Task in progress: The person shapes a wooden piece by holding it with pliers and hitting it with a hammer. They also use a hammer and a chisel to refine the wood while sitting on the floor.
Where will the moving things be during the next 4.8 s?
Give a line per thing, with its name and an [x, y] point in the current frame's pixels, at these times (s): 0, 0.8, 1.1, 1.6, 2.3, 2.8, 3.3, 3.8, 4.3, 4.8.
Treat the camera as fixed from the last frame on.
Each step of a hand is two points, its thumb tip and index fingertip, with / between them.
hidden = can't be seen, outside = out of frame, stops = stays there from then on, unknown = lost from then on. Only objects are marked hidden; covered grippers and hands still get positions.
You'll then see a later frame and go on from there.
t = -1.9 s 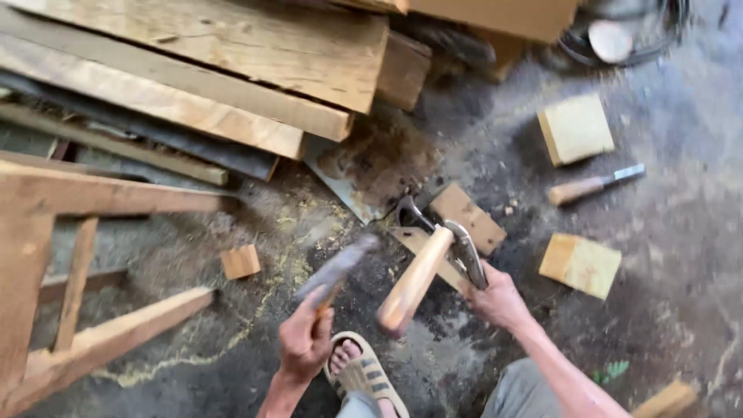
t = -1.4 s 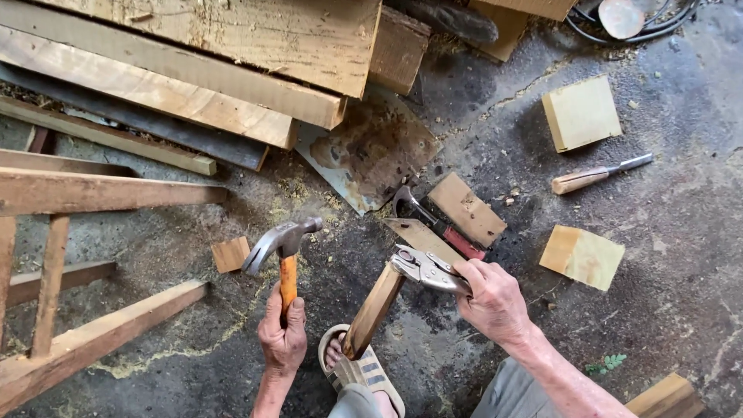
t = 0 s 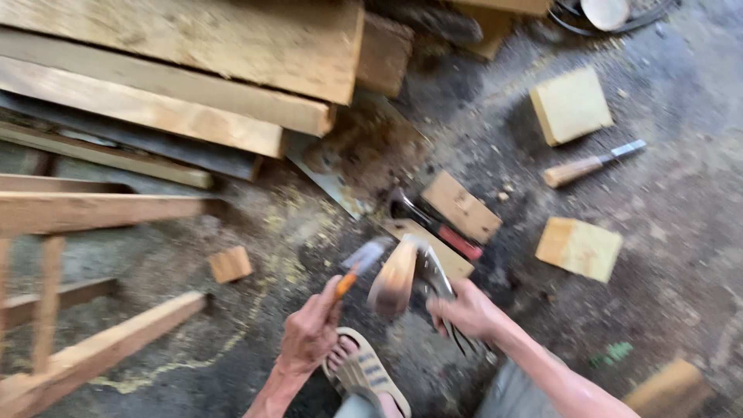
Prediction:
orange-handled claw hammer: [346, 284] [314, 325] [349, 297] [286, 305] stops
faceted wooden handle with metal ferrule: [396, 276] [448, 306] [402, 285] [360, 301] [358, 338] [375, 365] [365, 340] [346, 343] [336, 326] [323, 242]
metal locking pliers: [439, 284] [461, 275] [450, 271] [418, 303] [421, 334] [436, 332] [413, 309] [395, 293] [386, 292] [368, 286]
left hand: [339, 308]/[337, 283] [321, 343]/[322, 323] [345, 321]/[336, 298] [379, 339]/[355, 286] [370, 339]/[362, 341] [380, 382]/[398, 342] [383, 354]/[380, 337] [365, 343]/[360, 342] [354, 325]/[349, 316] [368, 311]/[373, 319]
right hand: [439, 313]/[443, 319] [445, 308]/[440, 297] [446, 301]/[450, 301] [431, 312]/[432, 290] [422, 333]/[415, 308] [419, 329]/[411, 311] [414, 321]/[414, 314] [419, 305]/[415, 302] [410, 302]/[410, 306] [373, 317]/[370, 314]

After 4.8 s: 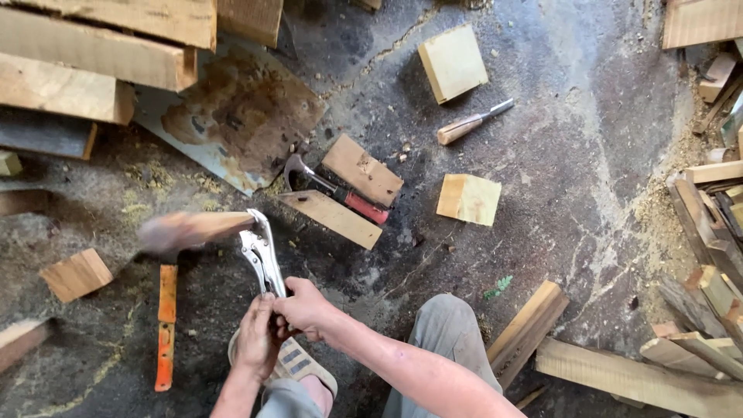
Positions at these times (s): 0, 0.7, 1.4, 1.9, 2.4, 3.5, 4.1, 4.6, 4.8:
orange-handled claw hammer: [166, 311] [166, 311] [166, 311] [166, 311] [166, 311] [166, 311] [166, 311] [165, 314] [154, 326]
faceted wooden handle with metal ferrule: [200, 229] [218, 221] [184, 134] [226, 178] [275, 270] [270, 302] [272, 293] [266, 290] [266, 290]
metal locking pliers: [267, 269] [269, 273] [355, 280] [526, 254] [513, 262] stops
wooden-handled chisel: [474, 122] [474, 122] [474, 122] [474, 122] [469, 122] [375, 261] [302, 240] [266, 228] [267, 227]
left hand: [270, 297]/[277, 304] [271, 297]/[277, 287] [217, 186]/[196, 150] [230, 220]/[197, 180] [261, 310]/[262, 272] [284, 307]/[289, 291] [288, 321]/[290, 293] [174, 317]/[147, 298] [166, 320]/[158, 311]
right hand: [275, 303]/[273, 301] [287, 306]/[281, 291] [378, 292]/[377, 284] [519, 279]/[524, 270] [462, 137]/[453, 120] [349, 258]/[367, 254] [270, 241]/[284, 238] [237, 232]/[257, 235] [236, 232]/[251, 233]

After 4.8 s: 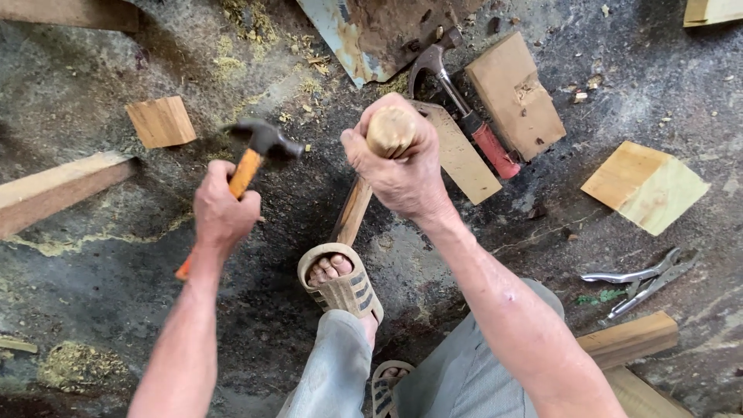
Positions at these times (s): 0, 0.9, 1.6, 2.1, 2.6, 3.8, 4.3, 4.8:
orange-handled claw hammer: [230, 195] [261, 166] [218, 183] [230, 157] stops
faceted wooden handle with metal ferrule: [352, 212] [352, 212] [352, 212] [352, 212] [352, 212] [352, 212] [352, 219] [383, 261]
wooden-handled chisel: [385, 142] [373, 155] [365, 175] [448, 164] [526, 153] [568, 220] [539, 179] [540, 181]
left hand: [241, 195]/[236, 183] [302, 164]/[332, 113] [318, 173]/[302, 113] [419, 176]/[410, 176] [277, 231]/[277, 202] [355, 237]/[358, 236] [368, 221]/[349, 204] [403, 265]/[393, 223]
right hand: [345, 134]/[364, 143] [342, 156]/[358, 154] [341, 167]/[354, 162] [323, 203]/[325, 192] [574, 99]/[591, 106] [576, 185]/[593, 196] [498, 193]/[501, 178] [370, 283]/[379, 198]

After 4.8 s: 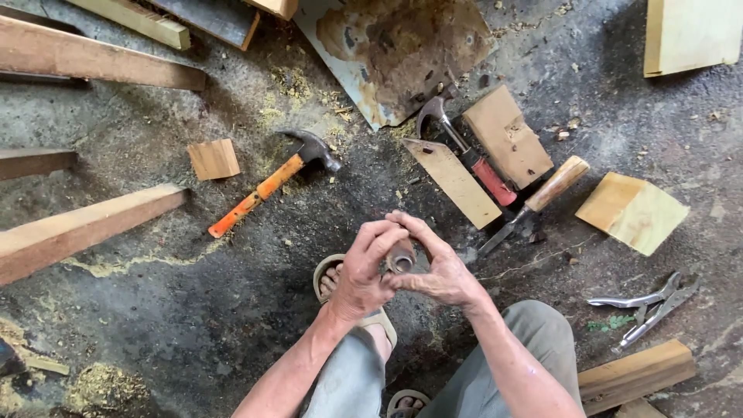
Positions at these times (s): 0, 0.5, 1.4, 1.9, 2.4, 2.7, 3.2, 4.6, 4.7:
faceted wooden handle with metal ferrule: [399, 255] [387, 261] [377, 256] [377, 272] [382, 276] [385, 274] [389, 275] [395, 289] [396, 291]
left hand: [416, 271]/[406, 233] [389, 266]/[401, 247] [394, 267]/[391, 235] [388, 270]/[384, 231] [389, 270]/[387, 232] [390, 270]/[388, 231] [394, 270]/[394, 237] [405, 270]/[399, 243] [407, 271]/[399, 244]
right hand: [387, 286]/[394, 214] [390, 260]/[385, 222] [386, 255]/[383, 230] [391, 300]/[391, 270] [395, 308]/[399, 281] [394, 309]/[401, 281] [395, 311]/[404, 282] [413, 322]/[391, 305] [410, 322]/[392, 306]

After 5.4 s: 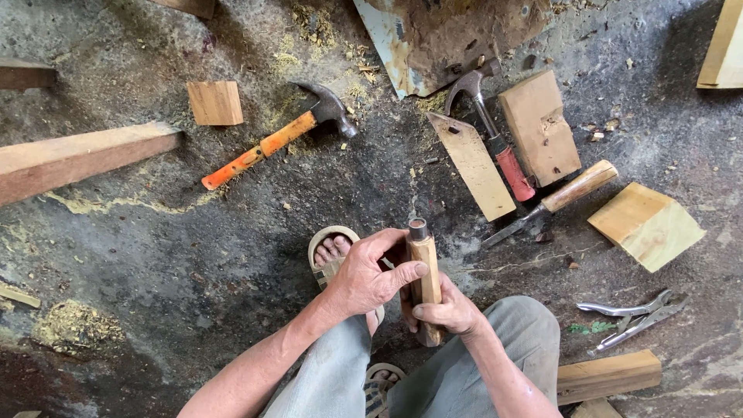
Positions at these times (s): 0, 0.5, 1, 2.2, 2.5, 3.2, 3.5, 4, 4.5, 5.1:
faceted wooden handle with metal ferrule: [424, 284] [419, 289] [409, 282] [415, 283] [421, 271] [335, 193] [341, 194] [354, 203] [359, 212] [364, 213]
thin wooden board with slanted end: [474, 166] [474, 166] [474, 166] [474, 166] [474, 166] [474, 166] [474, 166] [393, 182] [392, 185] [389, 179]
left hand: [425, 261]/[419, 237] [431, 275]/[425, 246] [433, 275]/[408, 248] [440, 282]/[420, 252] [442, 287]/[433, 252] [352, 202]/[369, 174] [337, 211]/[341, 179] [347, 214]/[350, 192] [354, 232]/[350, 201] [442, 363]/[438, 341]
right hand: [408, 315]/[402, 302] [402, 320]/[394, 304] [382, 302]/[381, 304] [397, 313]/[383, 307] [398, 295]/[387, 271] [411, 268]/[409, 244] [488, 229]/[504, 211] [409, 227]/[431, 200] [398, 230]/[423, 203] [395, 228]/[416, 198]

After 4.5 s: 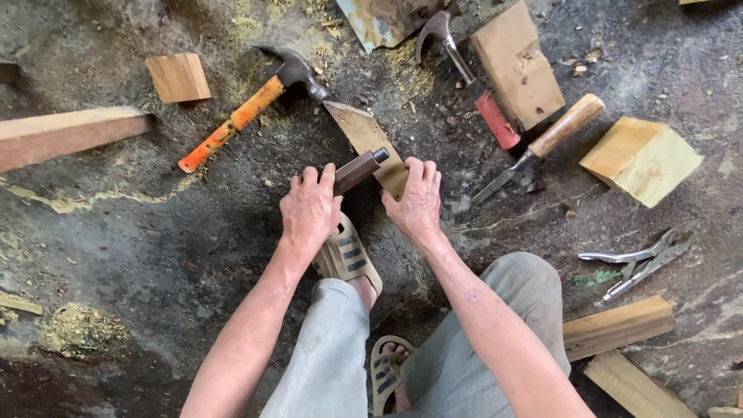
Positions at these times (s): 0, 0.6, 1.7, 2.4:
orange-handled claw hammer: [241, 117] [241, 117] [259, 139] [258, 202]
wooden-handled chisel: [541, 147] [541, 147] [609, 163] [445, 159]
left hand: [340, 202]/[332, 170] [436, 318]/[430, 297] [273, 128]/[267, 123] [277, 191]/[262, 178]
right hand: [385, 196]/[407, 165] [382, 195]/[399, 161] [679, 149]/[674, 109] [412, 144]/[455, 125]

